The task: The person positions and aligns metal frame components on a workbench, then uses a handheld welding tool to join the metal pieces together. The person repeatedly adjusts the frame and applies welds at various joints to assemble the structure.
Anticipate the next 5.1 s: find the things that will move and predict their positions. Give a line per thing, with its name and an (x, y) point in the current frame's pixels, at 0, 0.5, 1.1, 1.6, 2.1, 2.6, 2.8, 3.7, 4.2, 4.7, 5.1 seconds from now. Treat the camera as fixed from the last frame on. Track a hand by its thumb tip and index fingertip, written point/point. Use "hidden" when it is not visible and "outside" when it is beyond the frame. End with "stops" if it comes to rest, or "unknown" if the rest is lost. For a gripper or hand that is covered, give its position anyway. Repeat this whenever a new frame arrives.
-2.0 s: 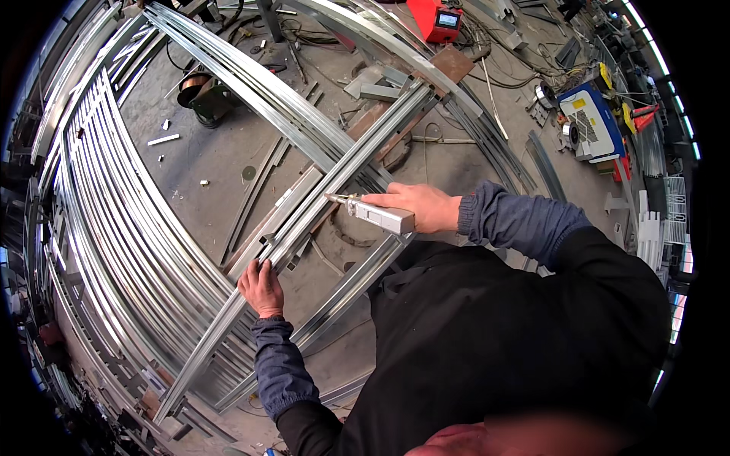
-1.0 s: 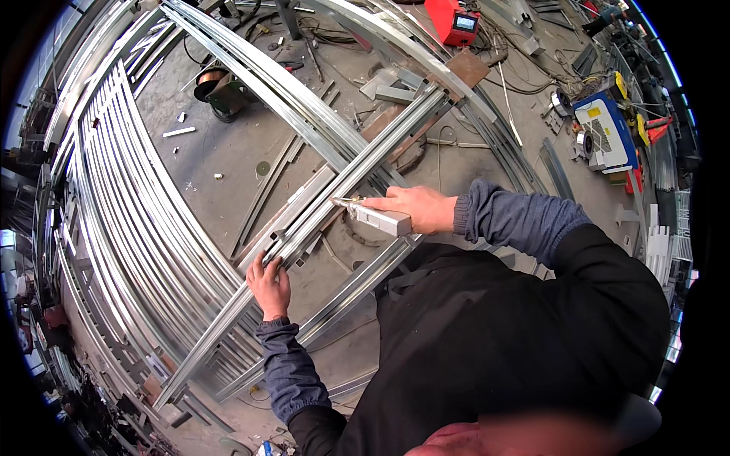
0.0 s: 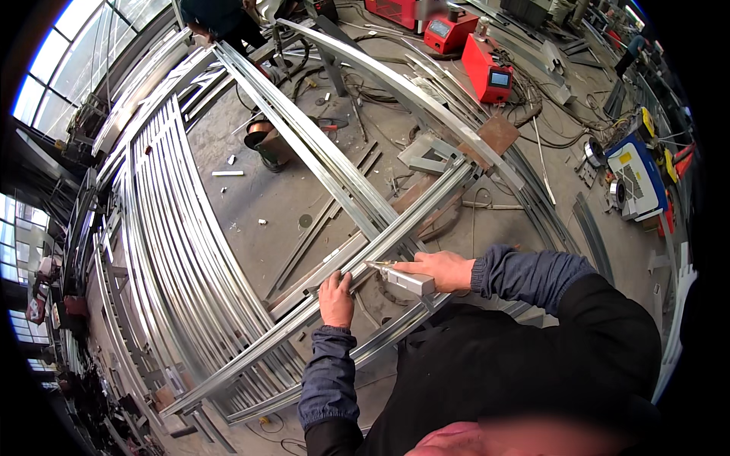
left hand: (346, 287)/(348, 273) (345, 285)/(347, 273) (338, 286)/(341, 274) (339, 289)/(340, 273) (335, 288)/(337, 276) (331, 289)/(332, 277) (333, 290)/(333, 279) (344, 288)/(346, 276) stops
right hand: (423, 286)/(394, 266) (419, 285)/(390, 267) (412, 290)/(383, 269) (412, 295)/(387, 273) (416, 296)/(394, 270) (409, 289)/(387, 267) (409, 293)/(389, 267) (422, 285)/(395, 264) stops

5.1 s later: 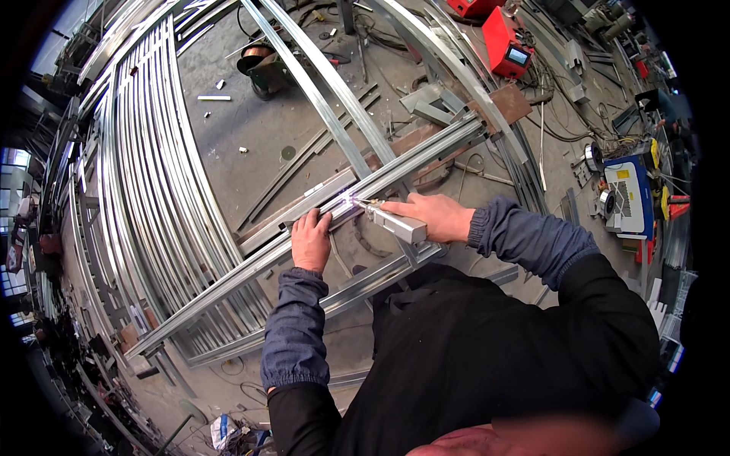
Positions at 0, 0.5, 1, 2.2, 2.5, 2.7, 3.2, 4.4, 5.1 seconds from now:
silver handheld welding gun: (398, 225) (400, 223) (398, 222) (491, 203) (494, 198) (492, 203) (497, 211) (411, 182) (416, 144)
left hand: (325, 228)/(328, 214) (325, 229)/(329, 214) (324, 229)/(328, 214) (419, 184)/(418, 179) (418, 184)/(416, 179) (421, 186)/(416, 180) (643, 128)/(648, 111) (290, 256)/(277, 239) (286, 267)/(271, 249)
right hand: (410, 233)/(382, 205) (414, 232)/(384, 204) (413, 233)/(384, 205) (486, 227)/(495, 186) (488, 221)/(498, 180) (488, 227)/(497, 186) (492, 236)/(505, 198) (428, 209)/(394, 173) (431, 164)/(400, 139)

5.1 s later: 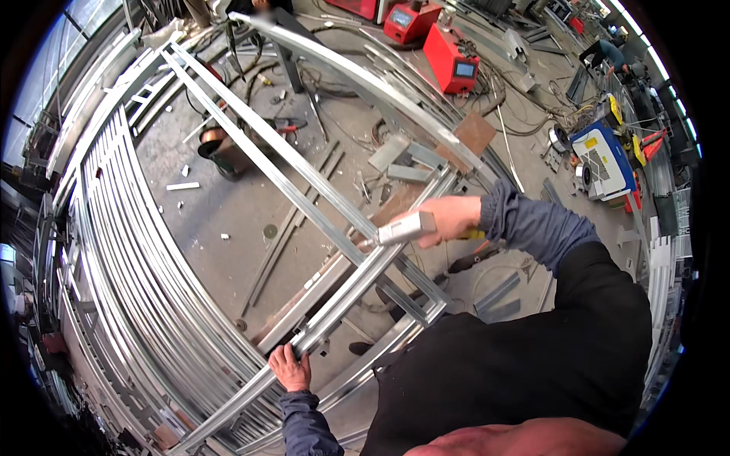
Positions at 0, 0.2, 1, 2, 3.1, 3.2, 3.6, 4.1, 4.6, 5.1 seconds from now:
silver handheld welding gun: (405, 229) (408, 244) (396, 253) (374, 238) (361, 237) (360, 237) (361, 237) (363, 235) (372, 233) (413, 279)
right hand: (423, 245)/(388, 228) (426, 262)/(389, 244) (415, 275)/(385, 260) (396, 257)/(377, 251) (381, 251)/(374, 249) (379, 251)/(374, 250) (381, 250)/(373, 249) (382, 249)/(377, 247) (395, 245)/(380, 243) (427, 308)/(402, 273)

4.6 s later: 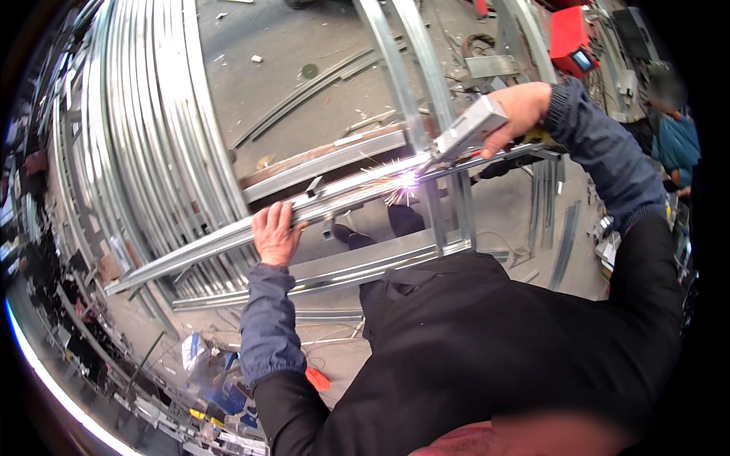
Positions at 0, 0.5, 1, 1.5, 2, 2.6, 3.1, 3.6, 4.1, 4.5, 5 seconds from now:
silver handheld welding gun: (467, 130) (496, 214) (319, 331) (239, 305) (238, 299) (240, 297) stops
left hand: (305, 226)/(289, 202) (304, 221)/(292, 199) (211, 249)/(213, 240) stops
right hand: (487, 160)/(467, 146) (492, 255)/(482, 197) (318, 351)/(307, 307) (248, 320)/(228, 286) (252, 311)/(224, 280) (261, 311)/(225, 277) (260, 311)/(226, 277) stops

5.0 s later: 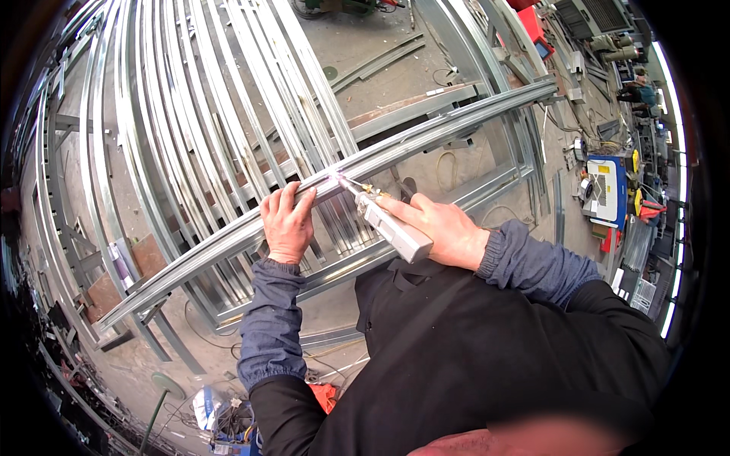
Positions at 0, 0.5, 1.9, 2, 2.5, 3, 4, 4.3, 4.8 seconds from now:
silver handheld welding gun: (394, 227) (395, 226) (389, 110) (385, 110) (378, 115) (374, 118) (377, 110) (375, 111) (376, 116)
left hand: (306, 207)/(312, 190) (305, 206)/(313, 189) (305, 212)/(296, 186) (306, 213)/(299, 188) (306, 207)/(296, 195) (305, 209)/(294, 198) (313, 214)/(310, 202) stops
right hand: (418, 242)/(380, 198) (411, 242)/(382, 197) (420, 139)/(397, 128) (413, 136)/(391, 130) (407, 133)/(393, 132) stops

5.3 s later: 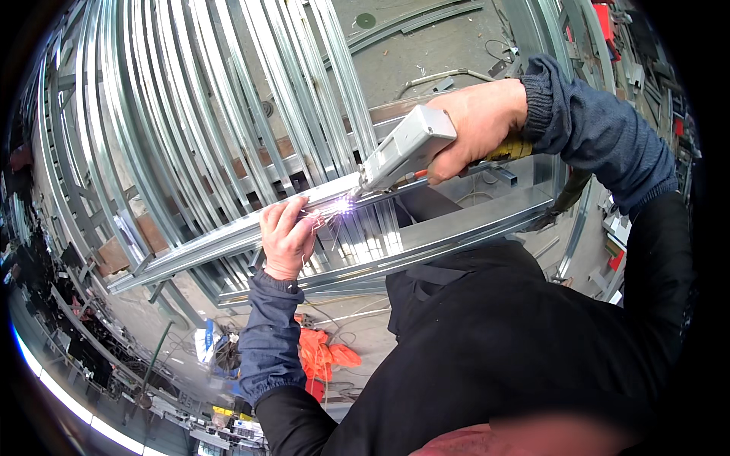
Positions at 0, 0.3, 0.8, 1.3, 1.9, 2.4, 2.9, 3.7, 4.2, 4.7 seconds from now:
silver handheld welding gun: (406, 147) (409, 142) (416, 140) (443, 161) (394, 303) (289, 323) (221, 325) (209, 311) stops
left hand: (316, 223)/(315, 215) (318, 223)/(314, 214) (319, 222)/(318, 213) (320, 216)/(314, 204) (195, 261)/(178, 244) (189, 256)/(172, 244) (188, 258)/(182, 252) (186, 260)/(181, 254) (186, 261)/(181, 255) (188, 259)/(171, 254)
right hand: (437, 182)/(420, 165) (440, 177)/(425, 160) (450, 177)/(432, 160) (470, 200)/(438, 165) (396, 329)/(372, 277) (303, 347)/(268, 304) (238, 340)/(203, 311) (222, 319)/(193, 294) stops

